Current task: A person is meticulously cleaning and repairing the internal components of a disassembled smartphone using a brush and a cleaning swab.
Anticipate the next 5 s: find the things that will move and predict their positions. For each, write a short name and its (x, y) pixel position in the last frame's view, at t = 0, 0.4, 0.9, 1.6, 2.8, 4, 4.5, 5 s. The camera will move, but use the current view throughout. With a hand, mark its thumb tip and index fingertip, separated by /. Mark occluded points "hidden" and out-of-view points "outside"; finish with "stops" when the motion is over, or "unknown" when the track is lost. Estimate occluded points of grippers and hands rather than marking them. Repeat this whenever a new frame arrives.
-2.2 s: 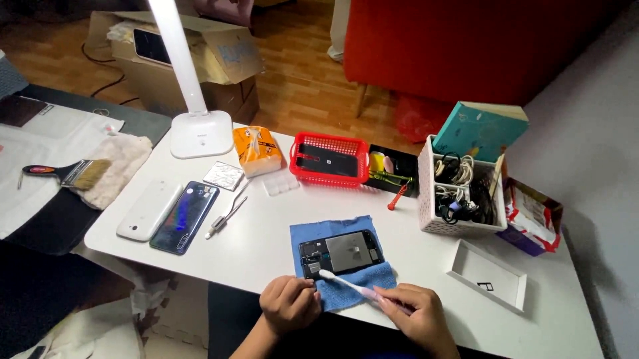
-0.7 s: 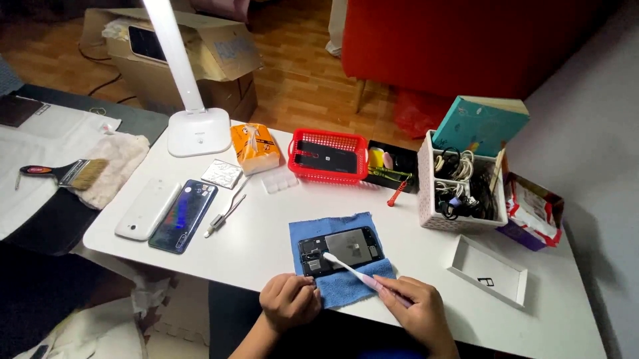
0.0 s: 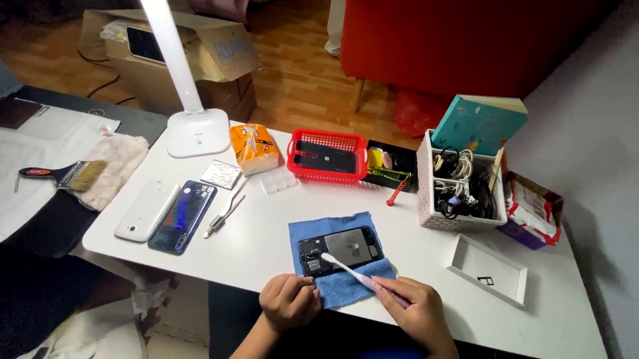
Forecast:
pink and white toothbrush: (363, 279) (363, 284) (363, 283) (362, 290) (365, 279) (347, 207) (364, 226) (370, 214)
black disassembled smartphone: (338, 250) (338, 250) (338, 250) (338, 250) (338, 250) (342, 229) (344, 230) (337, 227)
left hand: (317, 288)/(309, 293) (317, 288)/(310, 293) (317, 289)/(311, 293) (318, 288)/(311, 293) (318, 288)/(311, 291) (330, 242)/(325, 209) (325, 214)/(321, 209) (328, 194)/(318, 202)
right hand: (377, 293)/(373, 276) (378, 294)/(373, 286) (378, 293)/(373, 285) (376, 300)/(368, 287) (379, 291)/(373, 277) (363, 219)/(357, 214) (376, 233)/(372, 228) (388, 228)/(385, 217)

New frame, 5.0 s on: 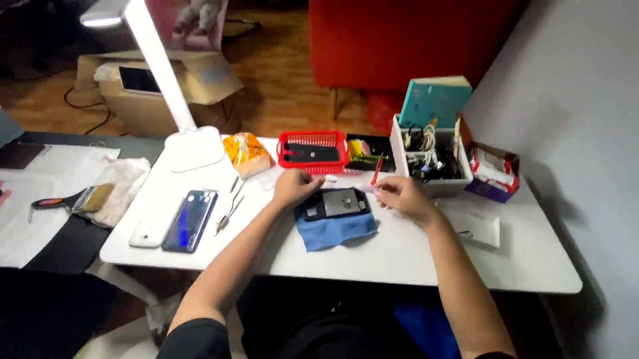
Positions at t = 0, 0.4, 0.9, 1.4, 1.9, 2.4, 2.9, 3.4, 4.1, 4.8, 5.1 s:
pink and white toothbrush: (359, 186) (364, 194) (369, 195) (385, 198) (387, 200) (393, 219) (383, 209) (377, 216) (374, 218) (201, 231) (200, 223)
left hand: (321, 179)/(314, 188) (328, 183)/(322, 188) (330, 186)/(322, 189) (329, 185)/(319, 188) (328, 185)/(319, 188) (333, 195)/(319, 190) (335, 217)/(321, 188) (336, 215)/(321, 187) (356, 217)/(371, 204) (206, 227)/(203, 222) (207, 223)/(205, 225)
right hand: (376, 194)/(372, 187) (379, 199)/(374, 195) (381, 205)/(379, 199) (393, 202)/(391, 200) (396, 204)/(395, 201) (406, 230)/(408, 241) (389, 223)/(391, 213) (388, 229)/(385, 221) (390, 237)/(387, 221) (395, 231)/(392, 215) (394, 232)/(390, 219)

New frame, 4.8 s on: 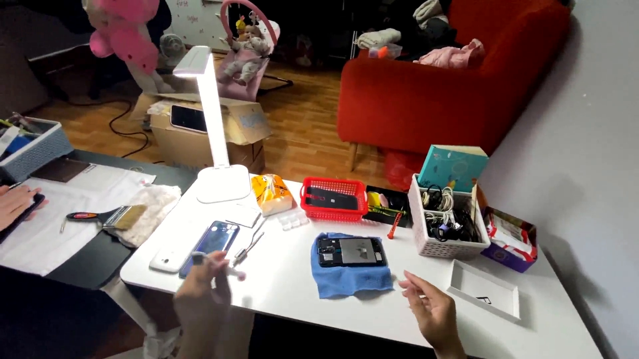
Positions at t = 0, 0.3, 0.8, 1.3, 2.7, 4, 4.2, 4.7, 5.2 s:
pink and white toothbrush: (218, 265) (216, 257) (203, 264) (208, 270) stops
black phone back cover: (332, 199) (332, 199) (332, 199) (334, 202) (355, 211) (352, 251) stops
left hand: (224, 261)/(222, 256) (224, 258)/(221, 259) (213, 256)/(199, 246) (332, 204)/(324, 197) (355, 221)/(338, 222) (351, 273)/(342, 243) (351, 270)/(344, 241) (353, 273)/(346, 242) (358, 264)/(346, 246)
right hand: (409, 290)/(406, 274) (408, 291)/(404, 278) (406, 292)/(401, 280) (405, 294)/(403, 277) (393, 297)/(394, 303) (364, 247)/(360, 237) (363, 258)/(358, 247) (357, 268)/(357, 241) (359, 255)/(365, 247)

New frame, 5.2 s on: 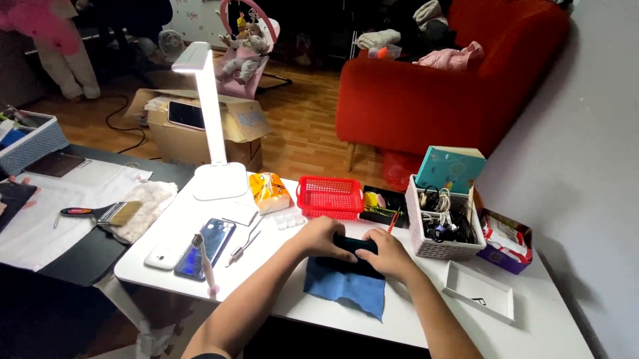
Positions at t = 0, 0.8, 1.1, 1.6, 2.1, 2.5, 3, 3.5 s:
black disassembled smartphone: (349, 249) (352, 237) (354, 237) (352, 239) (347, 243) stops
blue cleaning cloth: (345, 280) (345, 280) (345, 280) (345, 280) (345, 280) (345, 280) (353, 269) (359, 264)
left hand: (354, 261)/(343, 242) (355, 240)/(351, 229) (353, 236)/(348, 223) (348, 208)/(341, 221) (346, 212)/(334, 222) (340, 209)/(343, 214) (349, 211)/(348, 219) (349, 211)/(350, 209)
right hand: (356, 252)/(362, 244) (359, 238)/(364, 235) (357, 237)/(361, 229) (350, 236)/(348, 232) (361, 228)/(341, 232) (353, 263)/(351, 259) (351, 271)/(344, 235) (356, 271)/(353, 230)

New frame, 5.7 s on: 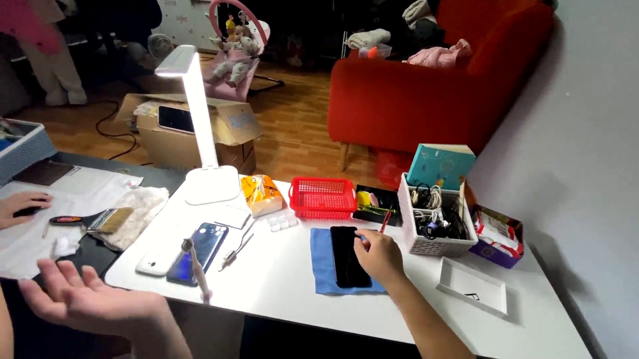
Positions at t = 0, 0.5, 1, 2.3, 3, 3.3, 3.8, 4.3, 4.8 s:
pink and white toothbrush: (198, 269) (279, 311) (365, 238) (370, 263) (364, 229) (363, 234) (363, 240) (364, 240) (365, 258)
left hand: (76, 279)/(29, 284) (334, 318)/(344, 313) outside/(441, 339) (372, 216)/(365, 237) (341, 211)/(333, 228) (342, 217)/(334, 227) (342, 218)/(336, 226) (347, 225)/(336, 231) (349, 232)/(345, 229)
right hand: (357, 240)/(356, 232) (355, 239)/(352, 234) (353, 240)/(350, 237) (361, 244)/(348, 245) (370, 231)/(372, 231) (372, 239)/(373, 241) (373, 238)/(375, 242) (368, 243)/(371, 251) (362, 257)/(377, 272)

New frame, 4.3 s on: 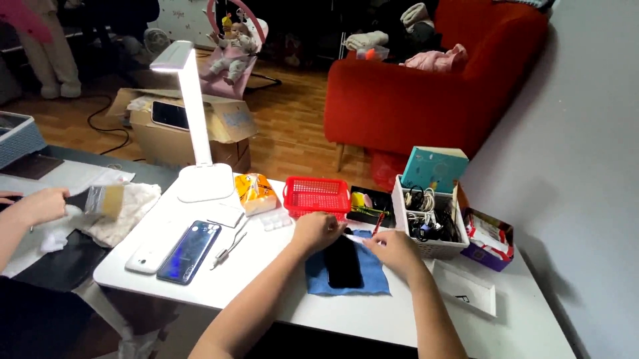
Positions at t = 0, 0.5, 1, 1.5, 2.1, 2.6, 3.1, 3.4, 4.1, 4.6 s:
pink and white toothbrush: (359, 240) (360, 257) (355, 259) (356, 264) (359, 266) (361, 263) (367, 261) (365, 258) (364, 264) (366, 259)
left hand: (343, 225)/(332, 230) (345, 232)/(340, 228) (348, 234)/(341, 227) (341, 229)/(331, 233) (349, 238)/(346, 236) (350, 239)/(349, 235) (354, 249)/(350, 228) (354, 250)/(347, 232) (354, 250)/(347, 232) (354, 257)/(347, 232)
right hand: (363, 243)/(367, 251) (358, 257)/(372, 271) (351, 262)/(370, 273) (353, 265)/(368, 279) (354, 262)/(368, 276) (353, 262)/(371, 275) (365, 266)/(374, 282) (363, 261)/(372, 277) (360, 270)/(373, 284) (363, 265)/(377, 278)

